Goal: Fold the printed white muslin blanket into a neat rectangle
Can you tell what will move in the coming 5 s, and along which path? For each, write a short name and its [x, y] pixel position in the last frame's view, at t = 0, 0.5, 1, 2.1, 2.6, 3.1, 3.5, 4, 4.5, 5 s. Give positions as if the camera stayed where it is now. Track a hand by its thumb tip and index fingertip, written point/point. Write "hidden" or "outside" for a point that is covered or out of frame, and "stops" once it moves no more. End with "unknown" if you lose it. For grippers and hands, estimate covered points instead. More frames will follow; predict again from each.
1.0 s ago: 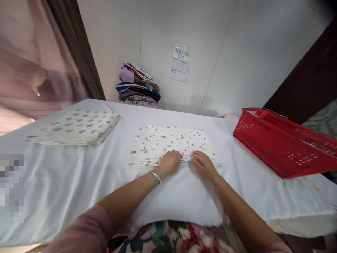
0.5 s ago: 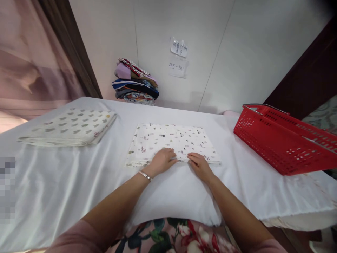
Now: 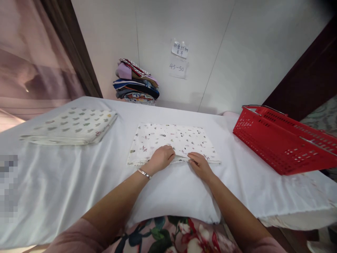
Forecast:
left hand: [174, 155]/[173, 158] [174, 161]/[173, 161] [173, 159]/[172, 161] [174, 164]/[174, 161] [172, 161]/[173, 162] [171, 154]/[172, 156] [168, 159]/[171, 160] [168, 159]/[169, 160] [156, 160]/[157, 159] [156, 163]/[156, 158]
right hand: [191, 161]/[186, 156] [191, 161]/[186, 156] [190, 161]/[186, 156] [190, 161]/[186, 156] [191, 162]/[187, 156] [191, 162]/[187, 155] [191, 162]/[186, 157] [173, 161]/[169, 158] stops

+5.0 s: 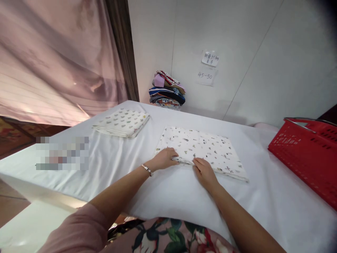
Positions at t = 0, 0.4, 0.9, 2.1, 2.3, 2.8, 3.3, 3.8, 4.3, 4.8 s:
left hand: [178, 163]/[178, 158] [176, 154]/[178, 155] [172, 158]/[176, 156] [157, 156]/[164, 157] [156, 156]/[162, 156] [162, 159]/[165, 155] [172, 161]/[173, 160] [169, 159]/[172, 161] [168, 160]/[166, 164] [151, 152]/[150, 158]
right hand: [195, 166]/[191, 161] [195, 166]/[191, 159] [195, 166]/[190, 161] [195, 166]/[190, 161] [195, 167]/[190, 161] [194, 167]/[191, 160] [182, 161]/[178, 161] [183, 162]/[178, 161] [182, 165]/[176, 161] [181, 167]/[175, 162]

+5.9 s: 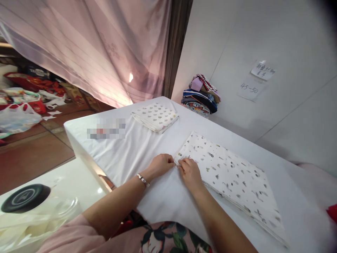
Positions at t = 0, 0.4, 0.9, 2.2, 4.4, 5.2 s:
white muslin blanket with small colorful prints: [226, 176] [227, 175] [227, 175] [228, 175] [211, 163] [217, 169]
left hand: [173, 164]/[173, 165] [173, 164]/[173, 166] [172, 162]/[172, 164] [182, 157]/[177, 155] unknown
right hand: [178, 165]/[177, 163] [183, 164]/[180, 165] [180, 166]/[177, 167] [181, 171]/[177, 163] [269, 221]/[275, 231] [266, 211]/[265, 199]

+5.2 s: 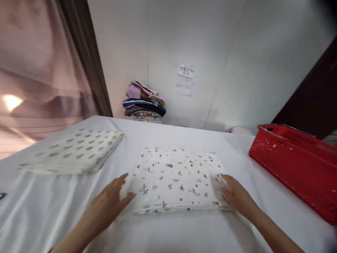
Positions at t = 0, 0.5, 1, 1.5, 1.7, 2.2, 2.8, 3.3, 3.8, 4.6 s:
left hand: [134, 191]/[129, 175] [159, 163]/[153, 153] [165, 157]/[158, 149] [164, 157]/[159, 149] [164, 157]/[158, 149] [163, 157]/[159, 148] [165, 156]/[159, 147] [169, 189]/[169, 174] [159, 213]/[161, 192] [126, 208]/[145, 192]
right hand: [224, 187]/[221, 176] [196, 158]/[198, 152] unknown

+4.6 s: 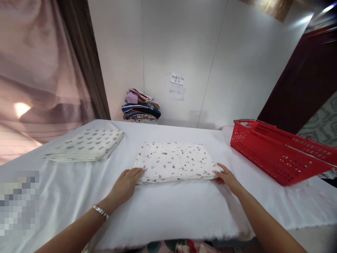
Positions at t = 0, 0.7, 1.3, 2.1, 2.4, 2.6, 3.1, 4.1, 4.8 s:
white muslin blanket with small colorful prints: [174, 160] [175, 159] [179, 156] [173, 168] [170, 171] [169, 168] [172, 164] [193, 162] [197, 160]
left hand: [131, 181]/[145, 171] [132, 172]/[139, 166] [124, 112]/[122, 103] [146, 142]/[144, 140] [147, 142]/[143, 140] [147, 141]/[141, 142] [142, 156]/[140, 159] [205, 147]/[204, 150] [187, 157]/[185, 152]
right hand: [216, 172]/[215, 166] [219, 171]/[215, 168] [243, 125]/[244, 123] [199, 142]/[201, 144] [192, 143]/[192, 138] [173, 150]/[173, 143] [169, 152]/[171, 147] [212, 149]/[200, 154] [213, 157]/[208, 152]

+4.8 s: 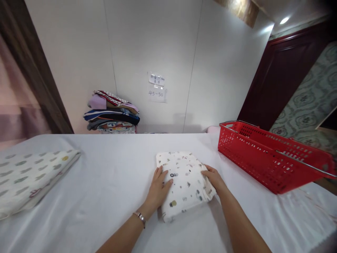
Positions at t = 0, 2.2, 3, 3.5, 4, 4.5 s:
white muslin blanket with small colorful prints: [183, 180] [157, 178] [138, 178] stops
left hand: [170, 180]/[168, 172] [133, 174]/[130, 167] [120, 178]/[119, 173] [147, 196]/[150, 189] [167, 185]/[166, 184] [167, 182]/[167, 183]
right hand: [201, 174]/[196, 167] [186, 181]/[188, 186] [178, 174]/[177, 173] [175, 182]/[169, 174] [176, 180]/[173, 173] [175, 177]/[177, 184]

